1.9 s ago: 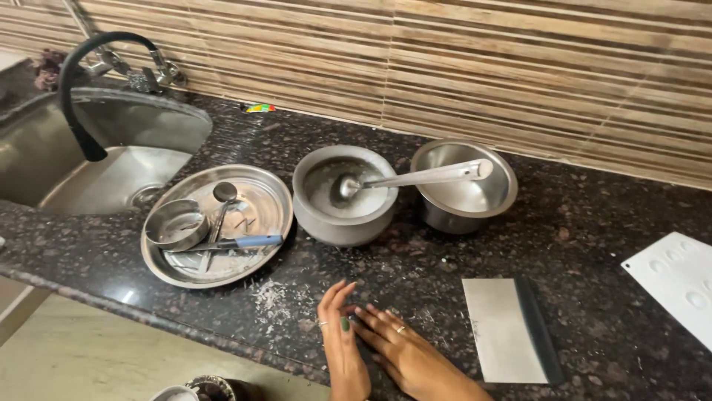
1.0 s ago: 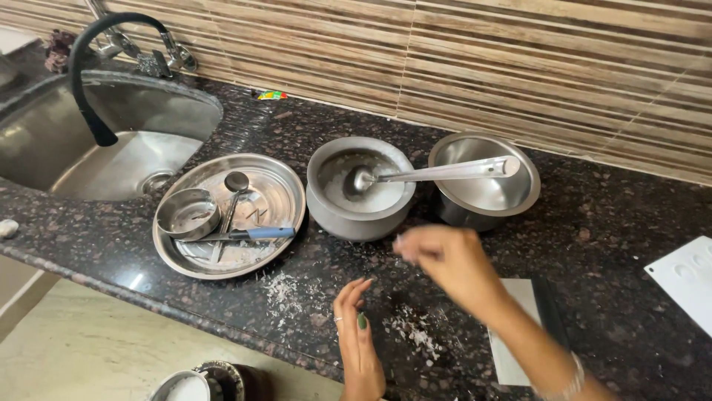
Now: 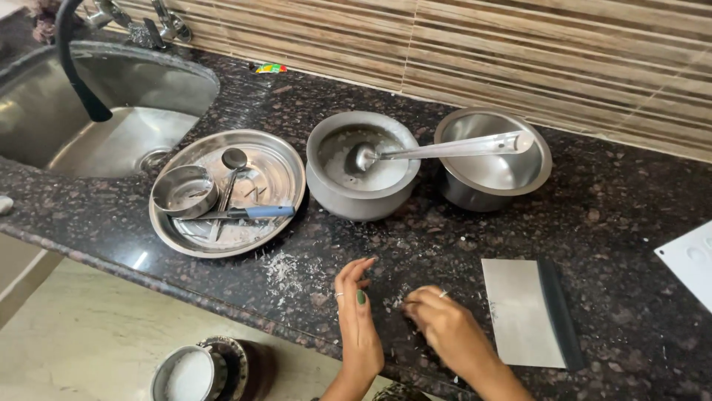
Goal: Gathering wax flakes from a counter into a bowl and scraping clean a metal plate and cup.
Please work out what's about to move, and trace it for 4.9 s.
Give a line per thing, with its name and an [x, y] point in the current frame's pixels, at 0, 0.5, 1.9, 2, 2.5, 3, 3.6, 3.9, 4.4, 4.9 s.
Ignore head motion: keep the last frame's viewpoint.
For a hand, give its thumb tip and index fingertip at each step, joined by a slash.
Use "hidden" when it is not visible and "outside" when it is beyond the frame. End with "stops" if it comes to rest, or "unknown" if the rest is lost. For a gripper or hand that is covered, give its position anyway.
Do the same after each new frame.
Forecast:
grey aluminium pot: [363, 166] [363, 166] [357, 239] [354, 250] [362, 257] [374, 287] [370, 296] [369, 292] [374, 293] [375, 292]
long steel ladle: [436, 150] [436, 150] [436, 150] [436, 150] [452, 283] [448, 319] [403, 356] [408, 356] [413, 356] [431, 331]
left hand: [358, 292]/[370, 261] [360, 295]/[373, 264] [319, 301]/[290, 274] [315, 289]/[277, 265] [317, 290]/[293, 250] [318, 320]/[301, 269] [310, 324]/[296, 276] [312, 320]/[293, 273] [315, 320]/[299, 272] [316, 320]/[300, 272]
right hand: [412, 321]/[403, 309] [436, 352]/[420, 327] [383, 291]/[361, 277] [377, 317]/[361, 292] [488, 325]/[470, 273] [499, 393]/[489, 353] outside/[433, 358] outside/[439, 352] outside/[459, 362] outside/[471, 341]

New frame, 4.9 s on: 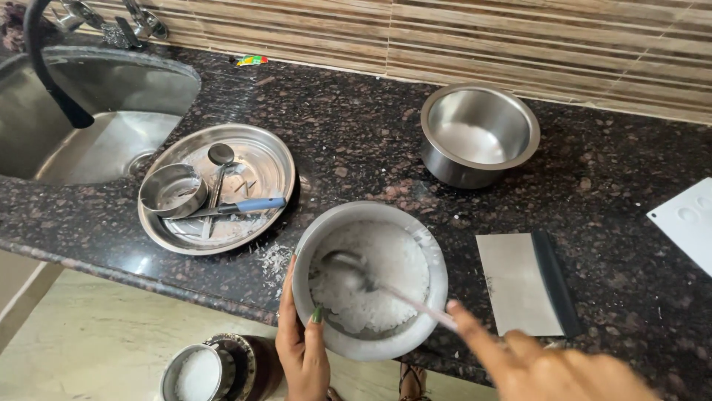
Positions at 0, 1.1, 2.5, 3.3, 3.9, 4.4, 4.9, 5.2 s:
grey aluminium pot: [369, 280] [370, 277] [359, 250] [368, 245] [364, 240] [360, 245] [357, 252] [365, 256]
long steel ladle: [428, 312] [453, 295] [440, 240] [448, 247] stops
left hand: [314, 313]/[293, 268] [316, 310]/[297, 265] [298, 289]/[282, 253] [316, 288]/[300, 251] [311, 276]/[300, 244] [307, 282]/[297, 247] [308, 287]/[294, 254] [300, 304]/[273, 259]
right hand: [480, 384]/[468, 317] [502, 369]/[491, 310] [452, 253]/[444, 219] [333, 292]/[343, 294] [323, 294]/[334, 291] [309, 285]/[317, 283] [347, 275]/[351, 273] [359, 266]/[363, 268]

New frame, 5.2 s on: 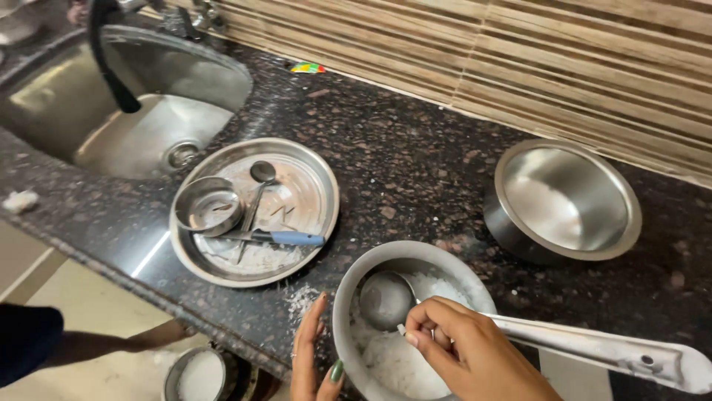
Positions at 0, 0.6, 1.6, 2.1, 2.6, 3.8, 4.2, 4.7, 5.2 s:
grey aluminium pot: [414, 321] [414, 321] [414, 321] [414, 321] [414, 321] outside outside outside outside
long steel ladle: [534, 333] [534, 333] [534, 333] [539, 330] [543, 327] outside outside outside outside
left hand: [338, 364]/[315, 303] [432, 339]/[421, 334] outside/[293, 391] outside outside outside outside outside outside
right hand: [414, 341]/[417, 342] [437, 349]/[438, 337] [549, 246]/[549, 244] unknown

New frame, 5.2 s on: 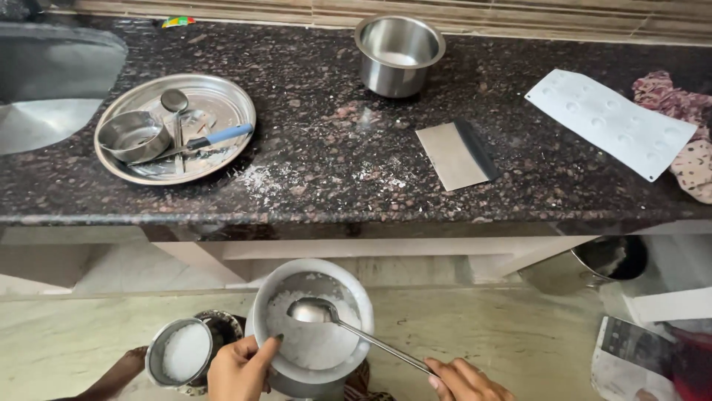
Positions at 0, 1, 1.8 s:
grey aluminium pot: [310, 325] [356, 158] [350, 148]
long steel ladle: [378, 344] [420, 170] [415, 152]
left hand: [274, 341]/[277, 354] [318, 154]/[323, 162] [313, 311]/[310, 305]
right hand: [435, 378]/[429, 356] [464, 200]/[470, 181] [435, 318]/[485, 300]

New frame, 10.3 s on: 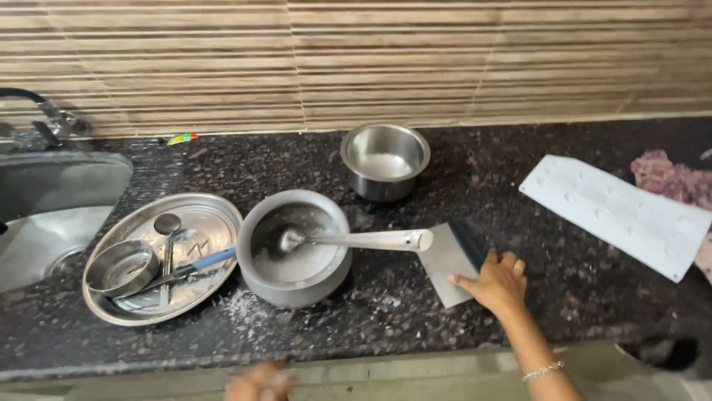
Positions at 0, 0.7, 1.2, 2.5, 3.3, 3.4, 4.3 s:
grey aluminium pot: [294, 248] [283, 235] [228, 182] [223, 180] [220, 174] [229, 178] [448, 188]
steel bench scraper with dark handle: [454, 263] [461, 266] [452, 262] [387, 247] [365, 248] [375, 246] hidden
right hand: [450, 272]/[492, 243] [472, 267]/[481, 264] [457, 265]/[470, 257] [403, 248]/[412, 242] [377, 253]/[389, 243] [390, 253]/[404, 242] unknown

